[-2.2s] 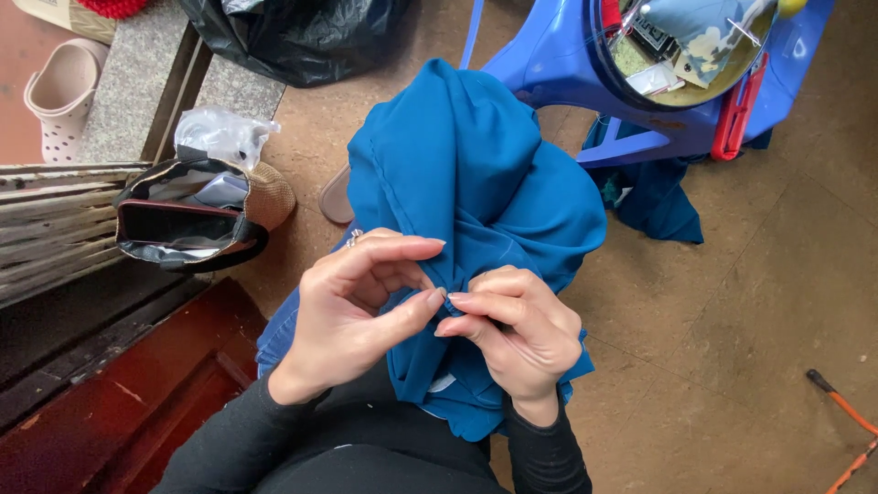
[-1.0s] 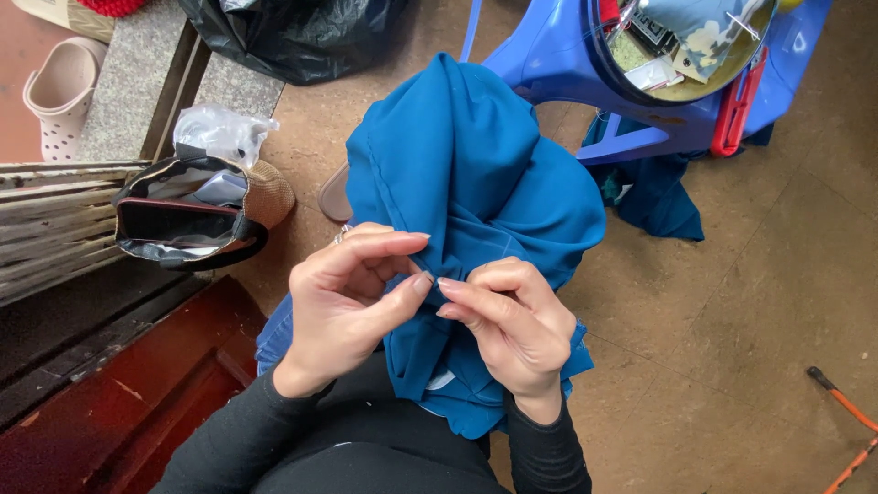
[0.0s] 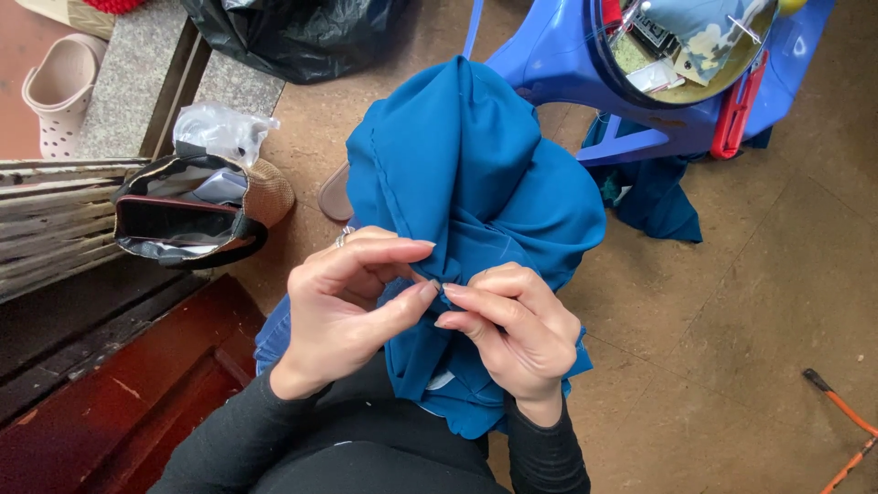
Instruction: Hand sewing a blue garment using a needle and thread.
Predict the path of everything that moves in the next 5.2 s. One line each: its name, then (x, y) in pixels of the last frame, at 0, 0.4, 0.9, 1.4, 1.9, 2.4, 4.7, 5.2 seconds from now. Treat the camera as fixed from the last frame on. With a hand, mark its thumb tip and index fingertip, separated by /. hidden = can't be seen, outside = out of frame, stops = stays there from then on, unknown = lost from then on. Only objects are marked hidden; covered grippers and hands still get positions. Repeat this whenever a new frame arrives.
blue garment: (468, 218) (468, 219) (467, 221) (471, 216) (475, 229) (491, 249) (488, 268) (499, 266)
sewing needle with thread: (442, 287) (443, 294) (443, 294) (471, 286) (487, 280) (702, 362) hidden hidden
left hand: (432, 291)/(424, 248) (437, 298)/(431, 245) (434, 301)/(428, 253) (461, 283)/(468, 248) (480, 301)/(491, 267) (495, 344)/(468, 351) (466, 278)/(442, 311) (569, 346)/(561, 348)
right hand: (440, 312)/(453, 292) (444, 316)/(454, 296) (434, 315)/(455, 298) (451, 287)/(488, 294) (484, 287)/(492, 289) (752, 348)/(752, 343) unknown

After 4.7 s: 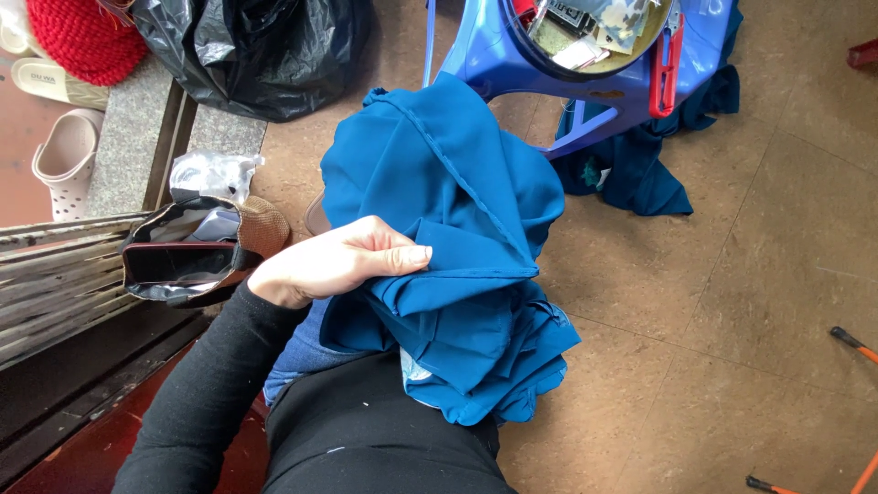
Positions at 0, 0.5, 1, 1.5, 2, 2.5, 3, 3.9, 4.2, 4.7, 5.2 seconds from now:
blue garment: (446, 244) (446, 235) (443, 232) (453, 225) (454, 220) (453, 213) stops
sewing needle with thread: hidden hidden hidden (567, 332) (509, 301) (498, 284) (489, 281) (484, 292) (488, 292) (480, 284) (476, 291)
left hand: (427, 256)/(408, 290) (520, 297)/(516, 303) (509, 279)/(506, 303) (486, 277)/(492, 263) (473, 277)/(470, 242) (477, 287)/(476, 251) (478, 287)/(476, 244) (476, 297)/(476, 247) (477, 302)/(472, 247) (467, 286)/(465, 244) (469, 296)/(470, 245)

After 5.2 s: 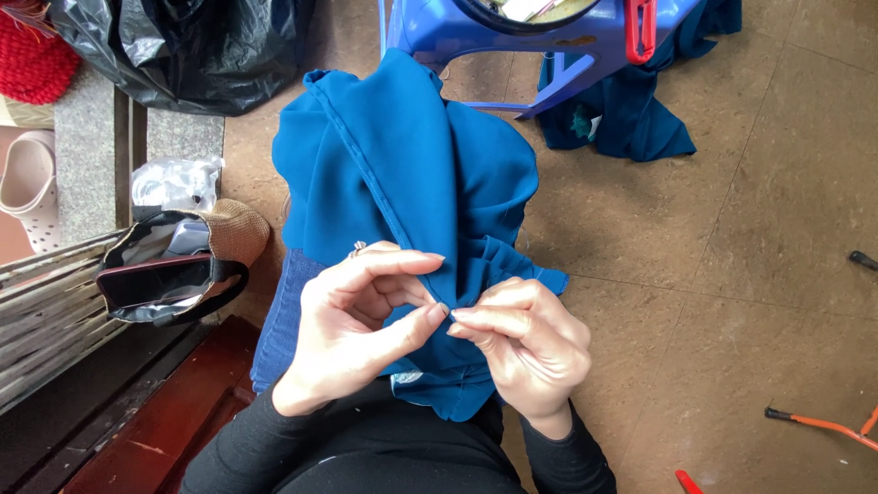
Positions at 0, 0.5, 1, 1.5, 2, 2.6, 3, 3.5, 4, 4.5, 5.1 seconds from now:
sewing needle with thread: (450, 313) (448, 301) (440, 304) (436, 313) (432, 299) (434, 297) (434, 308) (434, 315) (429, 297) (423, 303) (421, 311)
left hand: (443, 317)/(438, 261) (433, 303)/(422, 261) (430, 302)/(420, 265) (431, 314)/(421, 262) (434, 315)/(419, 258) (423, 299)/(412, 259) (426, 310)/(419, 260) (427, 318)/(417, 260) (419, 300)/(410, 258) (412, 304)/(401, 260) (414, 316)/(400, 259)
right hand: (453, 322)/(463, 314) (455, 313)/(460, 302) (446, 321)/(452, 306) (442, 326)/(447, 313) (441, 314)/(446, 298) (444, 316)/(448, 298) (440, 325)/(446, 311) (433, 325)/(444, 317) (436, 311)/(440, 297) (429, 321)/(437, 302) (418, 322)/(431, 311)

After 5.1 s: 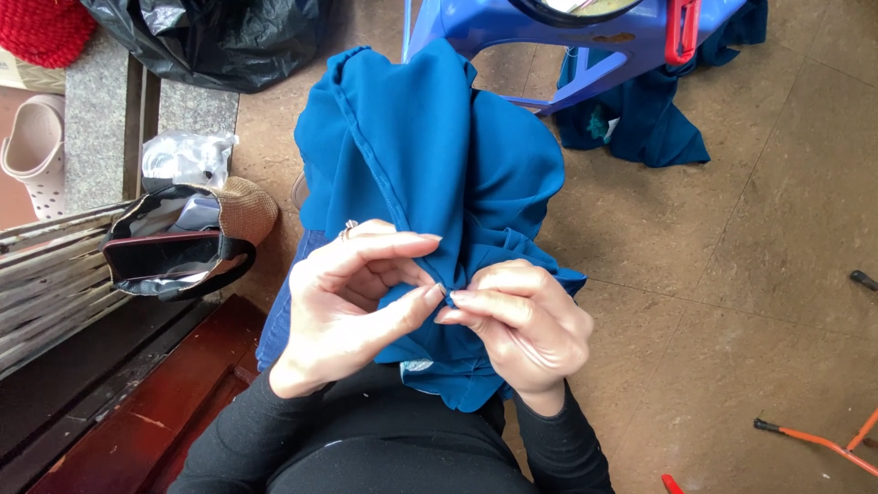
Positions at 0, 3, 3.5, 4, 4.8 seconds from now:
blue garment: (432, 209) (444, 237) (446, 240) (441, 240) (427, 225)
sewing needle with thread: (450, 295) hidden hidden hidden (470, 312)
left hand: (441, 300)/(431, 242) (433, 258)/(419, 301) (433, 251)/(413, 304) (453, 280)/(416, 333) (457, 278)/(436, 327)

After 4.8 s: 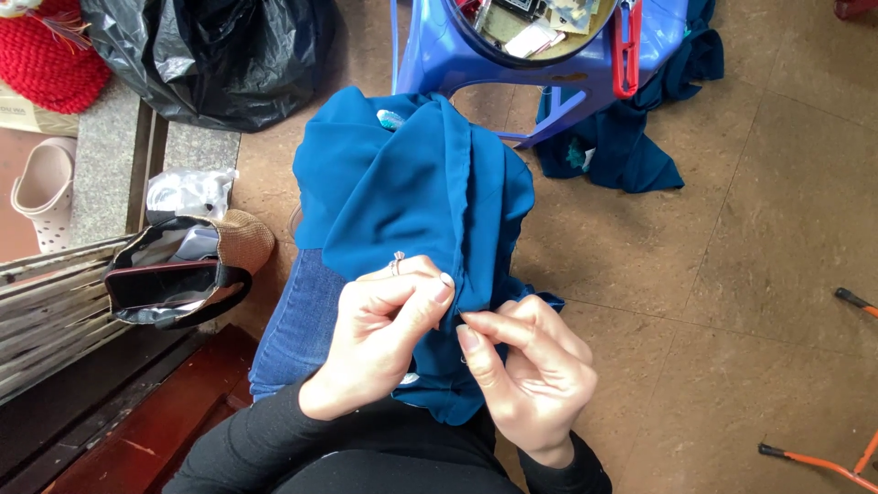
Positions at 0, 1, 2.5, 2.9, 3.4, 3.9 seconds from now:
sewing needle with thread: (460, 316) (461, 326) (459, 322) (455, 324) (453, 327) (457, 341)
left hand: (447, 285)/(430, 331) (447, 301)/(453, 315) (438, 304)/(444, 317) (437, 305)/(445, 316) (438, 306)/(444, 319) (441, 313)/(451, 321)
right hand: (463, 328)/(471, 318) (475, 327)/(472, 325) (470, 331)/(471, 323) (466, 329)/(467, 322) (461, 330)/(464, 326) (466, 336)/(465, 344)

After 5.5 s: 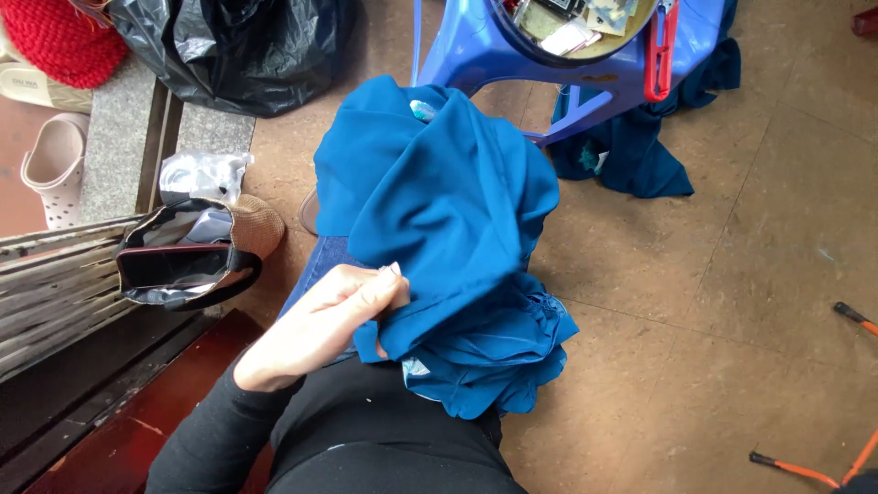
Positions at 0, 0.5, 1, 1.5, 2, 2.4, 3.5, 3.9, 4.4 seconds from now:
blue garment: (443, 244) (452, 241) (445, 231) (444, 226) (443, 229) (444, 228) (452, 230) (448, 240) (453, 251)
sewing needle with thread: hidden hidden (547, 334) (501, 280) (512, 316) (518, 316) hidden hidden hidden
left hand: (393, 275)/(384, 340) (432, 312)/(412, 348) (461, 294)/(464, 316) (477, 284)/(462, 323) (496, 267)/(478, 314) (487, 261)/(467, 304) (466, 334)/(457, 216) (487, 308)/(467, 311) (496, 264)/(495, 268)

